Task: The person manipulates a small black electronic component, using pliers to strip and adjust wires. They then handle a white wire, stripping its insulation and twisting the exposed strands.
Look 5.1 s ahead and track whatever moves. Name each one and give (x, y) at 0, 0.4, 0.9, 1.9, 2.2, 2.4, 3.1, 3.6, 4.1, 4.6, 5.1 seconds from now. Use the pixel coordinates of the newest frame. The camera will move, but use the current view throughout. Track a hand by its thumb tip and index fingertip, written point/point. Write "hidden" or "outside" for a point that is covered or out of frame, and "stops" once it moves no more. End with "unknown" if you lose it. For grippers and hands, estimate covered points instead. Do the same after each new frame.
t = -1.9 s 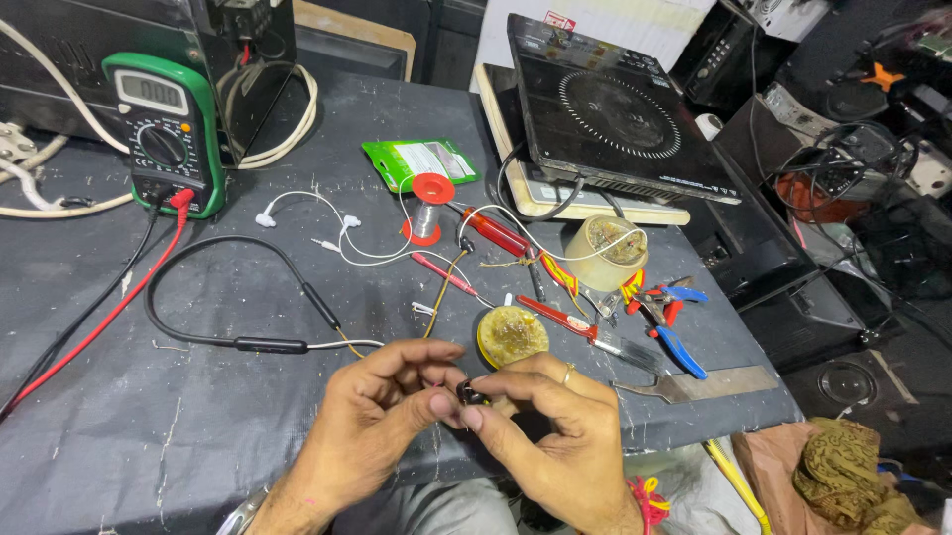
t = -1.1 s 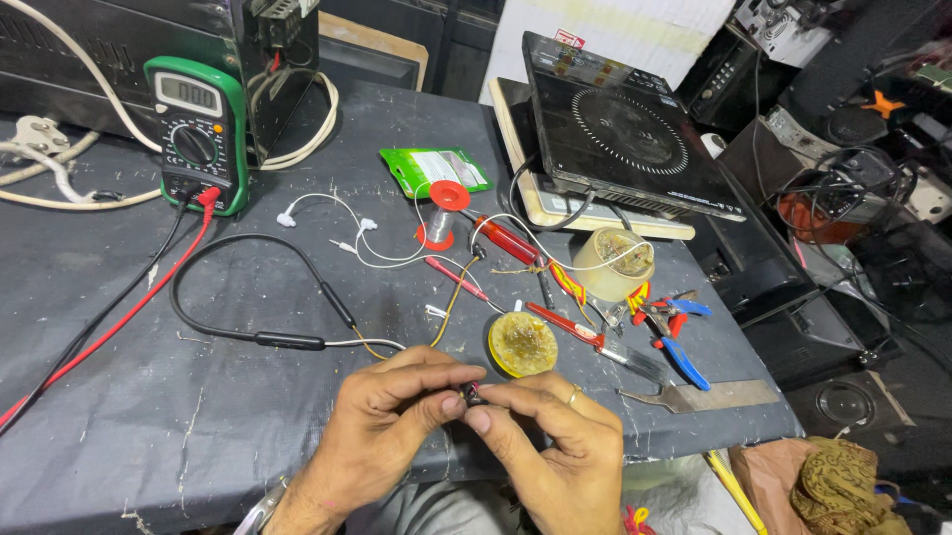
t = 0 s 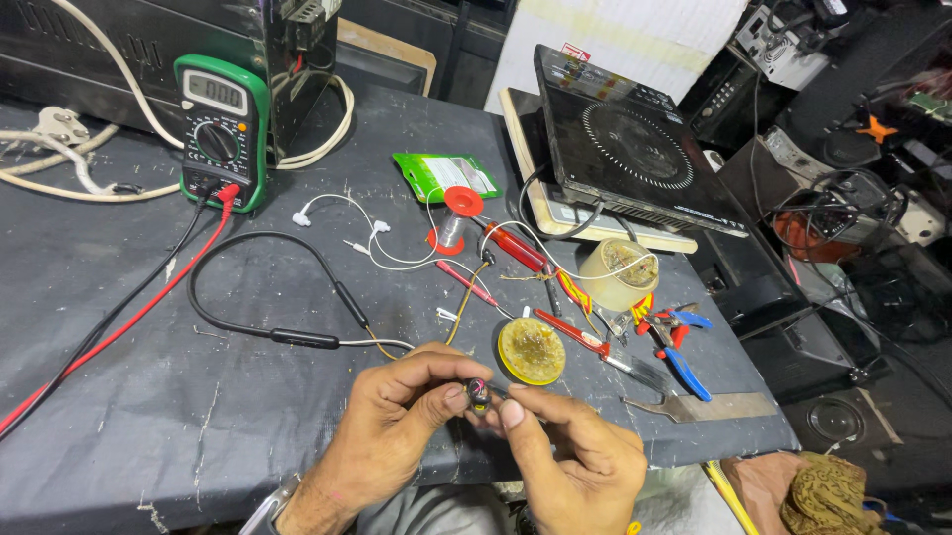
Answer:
small black earbud on white wire: (479, 395) (481, 397) (480, 399) (479, 394) (487, 398) (504, 397) (461, 394) (474, 404) (476, 398) stops
left hand: (465, 391)/(484, 378) (466, 393)/(487, 379) (466, 394)/(487, 382) (470, 404)/(486, 378) (479, 402)/(494, 385) (482, 403)/(500, 380) (449, 388)/(475, 371) (460, 403)/(487, 385) (461, 399)/(483, 377) stops
right hand: (510, 410)/(515, 389) (511, 412)/(513, 391) (513, 409)/(519, 392) (501, 406)/(511, 384) (510, 415)/(515, 400) (526, 403)/(524, 390) (485, 405)/(488, 386) (497, 418)/(504, 398) (499, 414)/(508, 397) (525, 412)/(525, 397) (515, 402)/(512, 383)

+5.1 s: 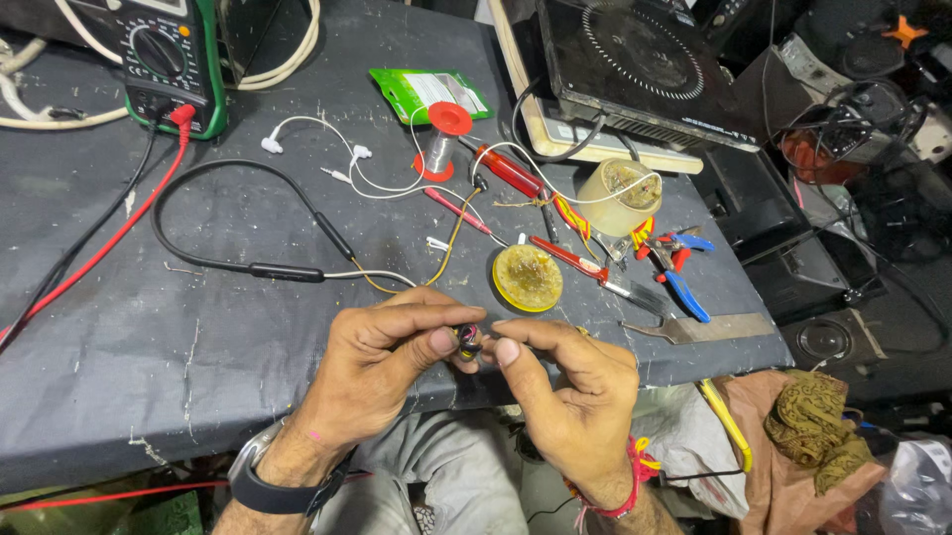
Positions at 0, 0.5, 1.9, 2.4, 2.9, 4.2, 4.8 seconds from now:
small black earbud on white wire: (467, 340) (470, 347) (470, 354) (475, 365) (479, 373) (483, 362) (478, 349)
left hand: (451, 340)/(478, 318) (454, 344)/(482, 321) (454, 347)/(482, 341) (462, 354)/(486, 356) (463, 362)/(486, 368) (472, 354)/(494, 361) (466, 338)/(488, 345)
right hand: (506, 345)/(503, 326) (505, 351)/(499, 332) (499, 355)/(500, 346) (503, 360)/(497, 358) (506, 358)/(496, 363) (494, 359)/(507, 348) (493, 339)/(495, 339)

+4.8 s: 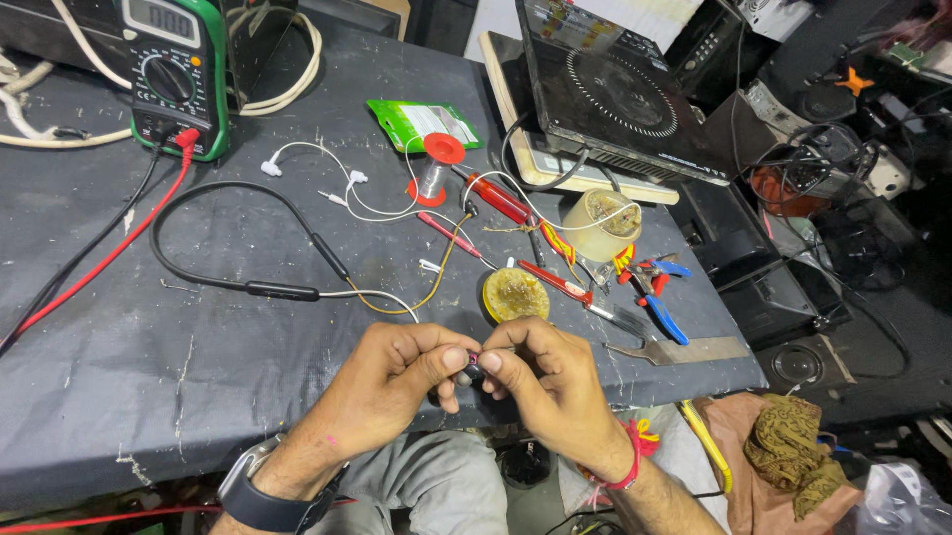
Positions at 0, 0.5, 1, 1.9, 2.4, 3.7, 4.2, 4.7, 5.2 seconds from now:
small black earbud on white wire: (473, 364) (472, 362) (471, 363) (472, 371) (470, 358) (472, 358) (466, 351) (464, 350) (461, 344)
thin metal razor blade: hidden (482, 356) hidden hidden hidden hidden hidden hidden (519, 362)
left hand: (461, 353)/(481, 360) (458, 349)/(478, 355) (460, 350)/(481, 357) (464, 355)/(479, 364) (458, 348)/(480, 350) (460, 349)/(479, 348) (454, 344)/(472, 335) (453, 345)/(472, 331) (450, 342)/(470, 327)
right hand: (488, 354)/(489, 354) (495, 353)/(484, 355) (491, 357)/(489, 356) (494, 357)/(493, 361) (513, 351)/(507, 347) (505, 360)/(501, 353) (515, 353)/(502, 342) (489, 349)/(474, 344) (479, 362)/(482, 350)

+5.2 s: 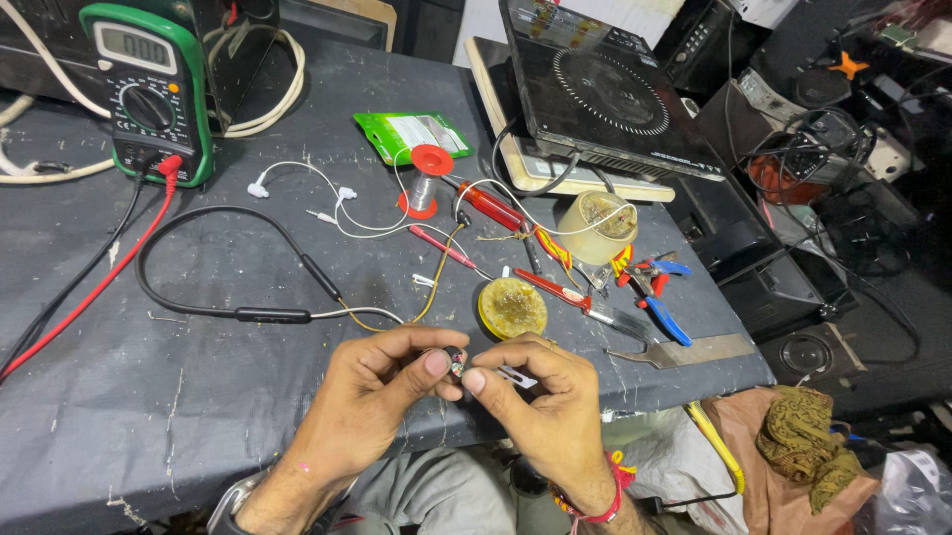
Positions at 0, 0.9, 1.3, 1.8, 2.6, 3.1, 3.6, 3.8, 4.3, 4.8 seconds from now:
thin metal razor blade: (515, 376) hidden hidden (503, 362) (502, 362) (524, 356) hidden hidden hidden hidden
right hand: (474, 379)/(477, 366) (470, 364)/(469, 352) (466, 363)/(469, 348) (473, 354)/(474, 349) (474, 360)/(481, 359) (496, 347)/(495, 340) (491, 345)/(491, 324) (483, 354)/(508, 328) (469, 362)/(513, 319) (465, 362)/(502, 312)

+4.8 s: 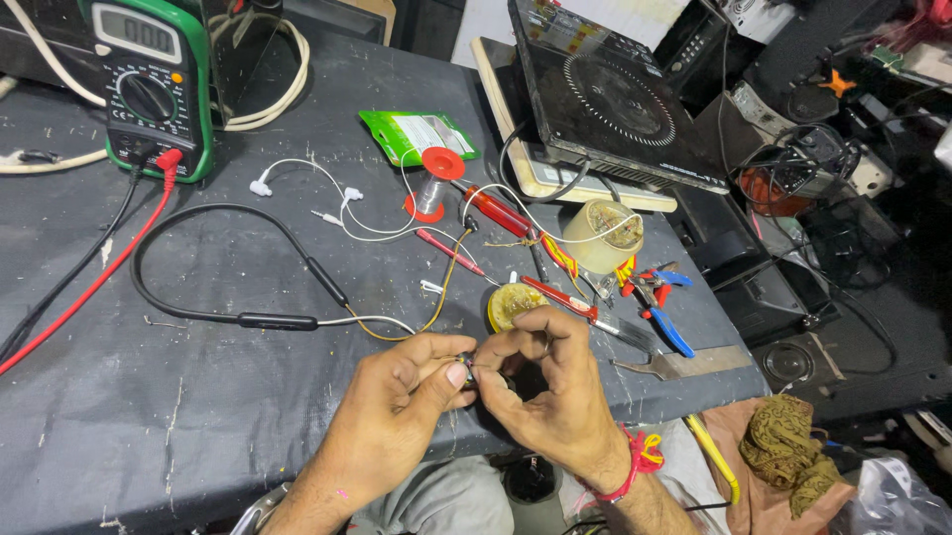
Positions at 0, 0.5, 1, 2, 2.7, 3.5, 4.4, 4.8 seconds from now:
small black earbud on white wire: (466, 367) (468, 363) (465, 369) (468, 366) (470, 364) (475, 369) (481, 364) (487, 363)
right hand: (481, 370)/(523, 321) (480, 363)/(532, 355) (470, 377)/(517, 370) (478, 395)/(497, 358) (498, 367)/(504, 341) (462, 387)/(477, 363) (474, 378)/(487, 344) (484, 371)/(492, 345)

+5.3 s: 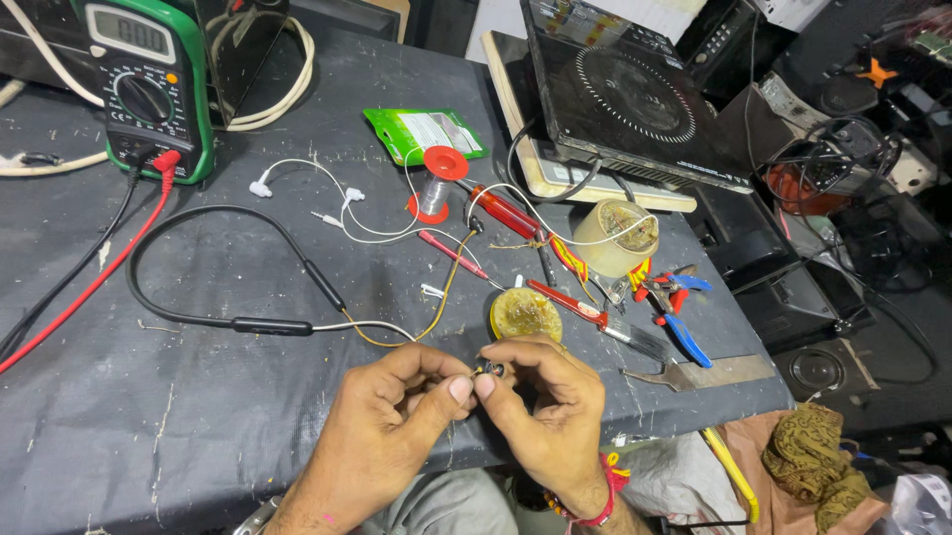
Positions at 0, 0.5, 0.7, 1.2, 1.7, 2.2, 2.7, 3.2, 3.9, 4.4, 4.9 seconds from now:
small black earbud on white wire: (489, 370) (487, 365) (482, 367) (483, 365) (478, 378) (475, 381) (460, 379) (462, 376) (435, 379) (420, 378) (433, 370)
blue-handled wire cutters: (671, 311) (671, 311) (671, 311) (671, 311) (671, 311) (671, 311) (671, 311) (671, 311) (671, 311) (697, 299) (685, 342)
left hand: (462, 388)/(468, 383) (468, 394)/(470, 390) (467, 394)/(468, 391) (444, 370)/(462, 362) (458, 388)/(472, 365) (457, 386)/(474, 362) (445, 371)/(470, 363) (440, 371)/(468, 368) (416, 368)/(435, 360) (401, 362)/(423, 363) (422, 356)/(448, 353)
right hand: (485, 380)/(489, 351) (487, 378)/(489, 353) (485, 379)/(485, 353) (484, 378)/(487, 349) (479, 389)/(492, 344) (483, 402)/(518, 350) (499, 373)/(519, 340) (467, 391)/(486, 371) (613, 329)/(624, 320) (684, 296)/(700, 288) (714, 333)/(714, 339)

